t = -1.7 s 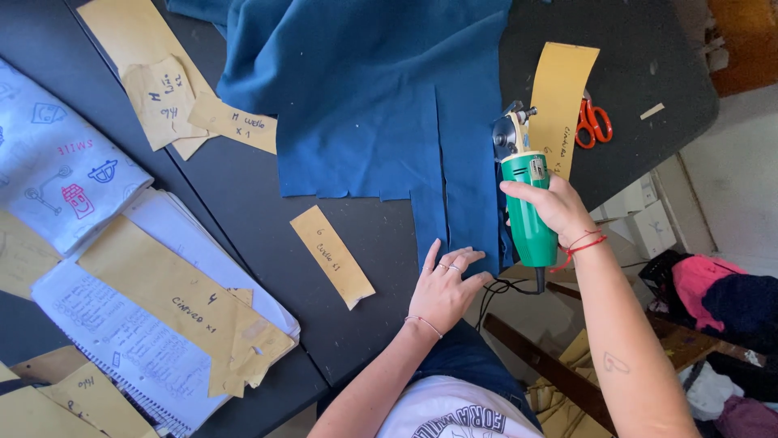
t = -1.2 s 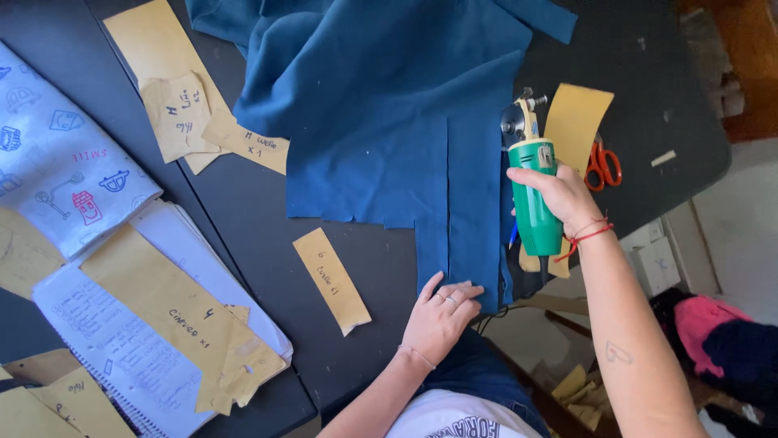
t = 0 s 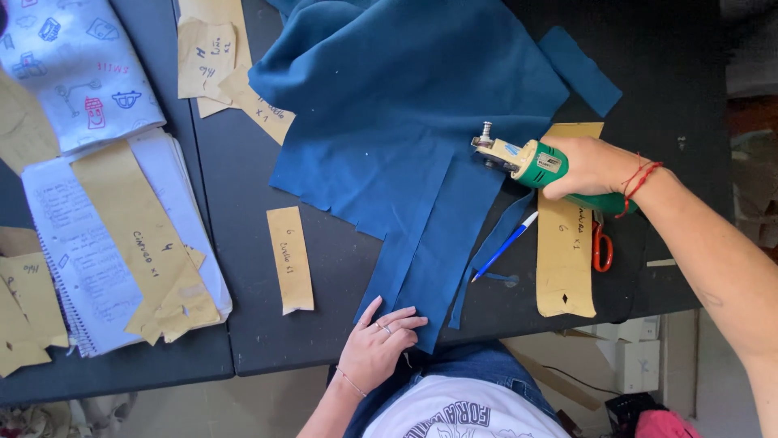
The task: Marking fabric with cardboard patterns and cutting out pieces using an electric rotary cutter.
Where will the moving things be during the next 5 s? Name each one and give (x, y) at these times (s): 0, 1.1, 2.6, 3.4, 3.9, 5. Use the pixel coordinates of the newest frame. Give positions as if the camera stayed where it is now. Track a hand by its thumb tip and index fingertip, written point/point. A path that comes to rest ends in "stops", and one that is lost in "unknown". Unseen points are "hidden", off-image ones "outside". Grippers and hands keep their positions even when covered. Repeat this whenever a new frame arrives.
green electric rotary cutter: (550, 169) (655, 360) (468, 244) (440, 207) (412, 194) (659, 313)
wide blue fabric piece: (447, 243) (474, 234) (556, 214) stops
narrow blue fabric strip: (387, 275) (387, 275) (374, 284) (363, 289) (358, 294) (398, 296)
left hand: (416, 338)/(419, 338) (483, 218)/(491, 194) (356, 325)/(348, 315) (344, 332)/(342, 331) (341, 340)/(336, 326) (398, 319)/(383, 322)
right hand: (550, 195)/(547, 171) (635, 372)/(640, 353) (448, 277)/(450, 238) (447, 239)/(427, 208) (420, 212)/(395, 195) (627, 326)/(668, 305)

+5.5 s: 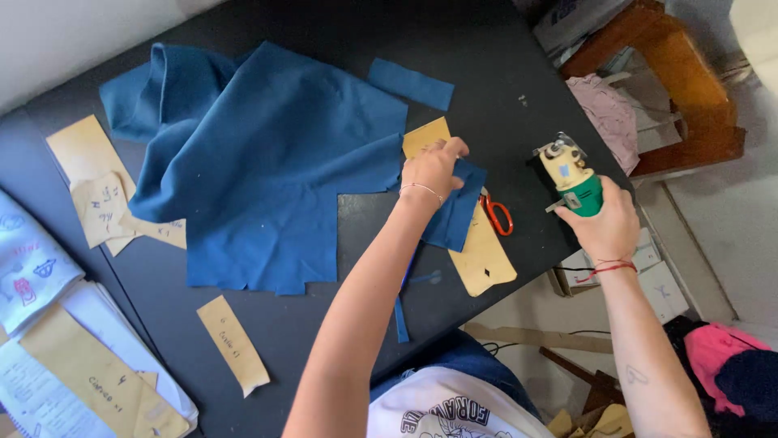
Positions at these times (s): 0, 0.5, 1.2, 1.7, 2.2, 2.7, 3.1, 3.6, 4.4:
wide blue fabric piece: (455, 209) (493, 216) (456, 213) (439, 228) (157, 373) outside outside outside outside
narrow blue fabric strip: (459, 183) (483, 209) (444, 214) (401, 241) (92, 400) outside outside hidden hidden
long cardboard pattern: (468, 225) (468, 225) (452, 208) (421, 214) (131, 377) outside outside outside outside
narrow cardboard pattern: (232, 344) (232, 344) (232, 344) (232, 334) outside outside outside outside outside
left hand: (460, 182)/(458, 161) (486, 216)/(473, 198) (452, 252)/(430, 211) (250, 341)/(182, 334) outside outside outside outside (99, 435)/(91, 423)
right hand: (560, 212)/(597, 182) (545, 193)/(559, 180) (463, 233)/(479, 235) (410, 281)/(419, 254) outside/(149, 416) outside outside outside/(137, 422) (410, 274)/(431, 270)

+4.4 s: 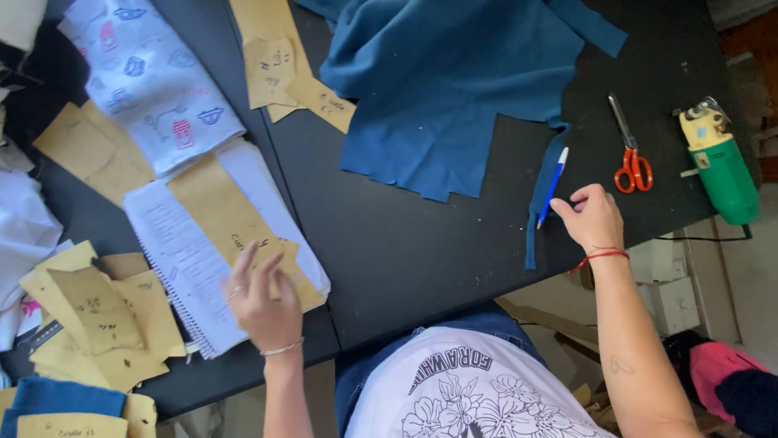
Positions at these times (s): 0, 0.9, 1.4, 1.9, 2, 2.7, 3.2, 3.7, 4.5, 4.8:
large blue fabric: (444, 73) (442, 77) (465, 127) (479, 113) (497, 106) (471, 120) (455, 121) stops
blue and white pen: (552, 187) (579, 149) (728, 160) (580, 145) (656, 119) (590, 141) (581, 119) (613, 157) (484, 240) (537, 208)
left hand: (273, 271)/(277, 255) (427, 128)/(415, 124) (444, 230)/(426, 243) (474, 150)/(456, 158) (490, 117)/(467, 129) (425, 147)/(418, 125) (367, 118)/(352, 98) (532, 219)/(524, 173) (145, 333)/(116, 327) (136, 324)/(71, 332)
right hand: (551, 200)/(571, 201) (583, 158)/(591, 153) (703, 173)/(721, 167) (564, 157)/(578, 173) (626, 125)/(644, 145) (585, 140)/(580, 135) (587, 121)/(592, 107) (599, 129)/(561, 131) (462, 236)/(454, 213) (520, 196)/(516, 176)

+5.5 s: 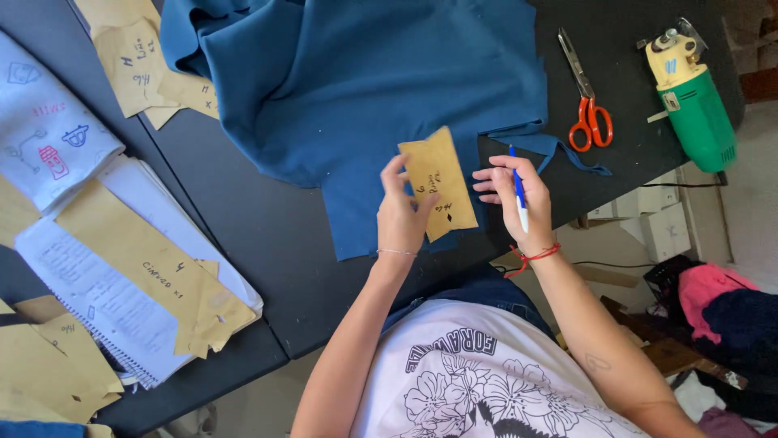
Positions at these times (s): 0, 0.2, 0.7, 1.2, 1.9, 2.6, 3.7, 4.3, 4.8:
short cardboard cuff pattern: (438, 183) (454, 180) (462, 177) (457, 181) (450, 180) (449, 179) (446, 186) (450, 183) (468, 177)
blue and white pen: (518, 189) (529, 195) (503, 211) (504, 214) (530, 171) (496, 230) (451, 103) (446, 120) (525, 148)
left hand: (437, 198)/(404, 156) (450, 195)/(442, 162) (451, 197)/(446, 158) (449, 201)/(453, 162) (461, 175)/(459, 157) (463, 189)/(462, 146) (471, 217)/(469, 185) (448, 205)/(441, 165) (437, 169)/(427, 166)
right hand: (497, 170)/(490, 161) (509, 176)/(507, 167) (479, 201)/(479, 185) (482, 199)/(478, 191) (517, 153)/(502, 139) (482, 213)/(480, 205) (427, 134)/(425, 128) (445, 160)/(449, 133) (492, 165)/(509, 160)

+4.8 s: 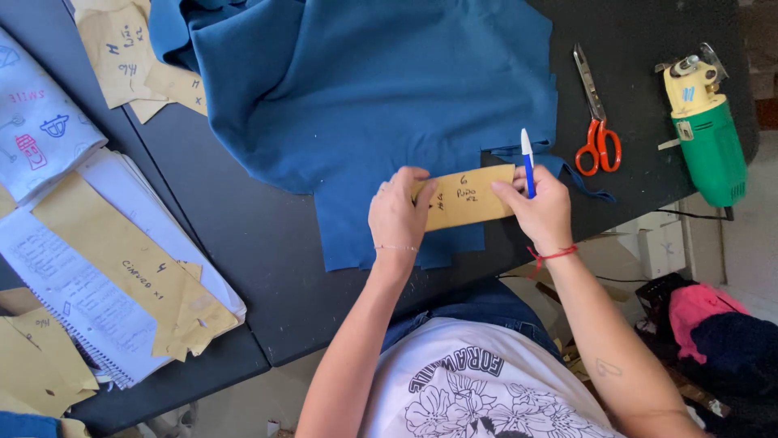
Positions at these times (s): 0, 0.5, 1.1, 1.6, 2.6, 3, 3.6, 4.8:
green electric rotary cutter: (705, 128) (705, 128) (705, 128) (705, 128) (703, 117) (709, 152) (479, 355) (443, 299)
short cardboard cuff pattern: (467, 197) (463, 174) (451, 177) (474, 242) (521, 177) stops
blue and white pen: (529, 168) (557, 149) (495, 147) (531, 190) (522, 196) stops
left hand: (435, 185)/(425, 181) (423, 165)/(403, 146) (420, 164)/(401, 140) (439, 240)/(433, 232) (483, 236)/(468, 191) (533, 226)/(522, 173) (401, 284)/(407, 267) (397, 283)/(404, 272)
right hand: (493, 183)/(511, 179) (534, 153)/(531, 158) (466, 148)/(465, 146) (515, 198)/(503, 198) (675, 145)/(741, 113) (689, 160)/(720, 142) (451, 370)/(482, 344) (404, 298)/(447, 285)

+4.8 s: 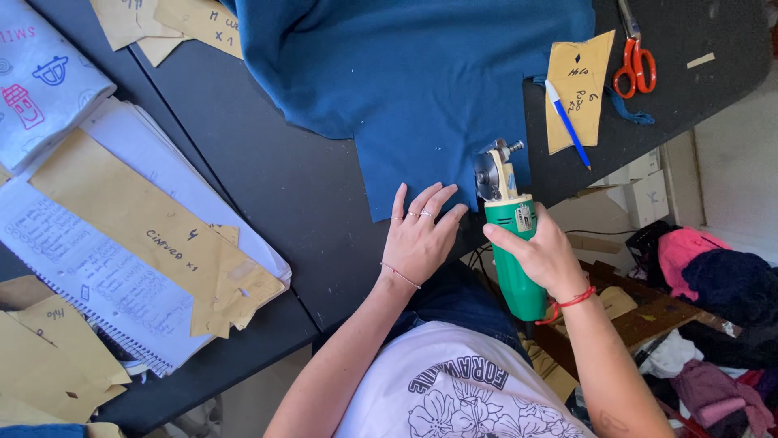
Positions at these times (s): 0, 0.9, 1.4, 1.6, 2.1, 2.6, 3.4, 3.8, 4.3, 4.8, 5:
green electric rotary cutter: (513, 229) (507, 146) (588, 281) (585, 264) (586, 237) (584, 241) (579, 200) (578, 168) (581, 119) (616, 71) (612, 52)
left hand: (455, 224)/(464, 209) (447, 219)/(456, 214) (465, 211)/(474, 223) (505, 202)/(519, 188) (504, 200)/(521, 185) (504, 199)/(521, 184) (503, 201)/(517, 189) (504, 200)/(515, 191) (507, 197)/(517, 188) (510, 189)/(520, 184) (520, 193)/(526, 187)
right hand: (480, 227)/(513, 215) (465, 153)/(499, 144) (557, 286)/(568, 274) (546, 268)/(570, 255) (547, 242)/(569, 233) (547, 246)/(571, 229) (549, 204)/(569, 193) (539, 172)/(564, 160) (526, 131)/(551, 126) (611, 113)/(603, 78) (612, 93)/(596, 56)

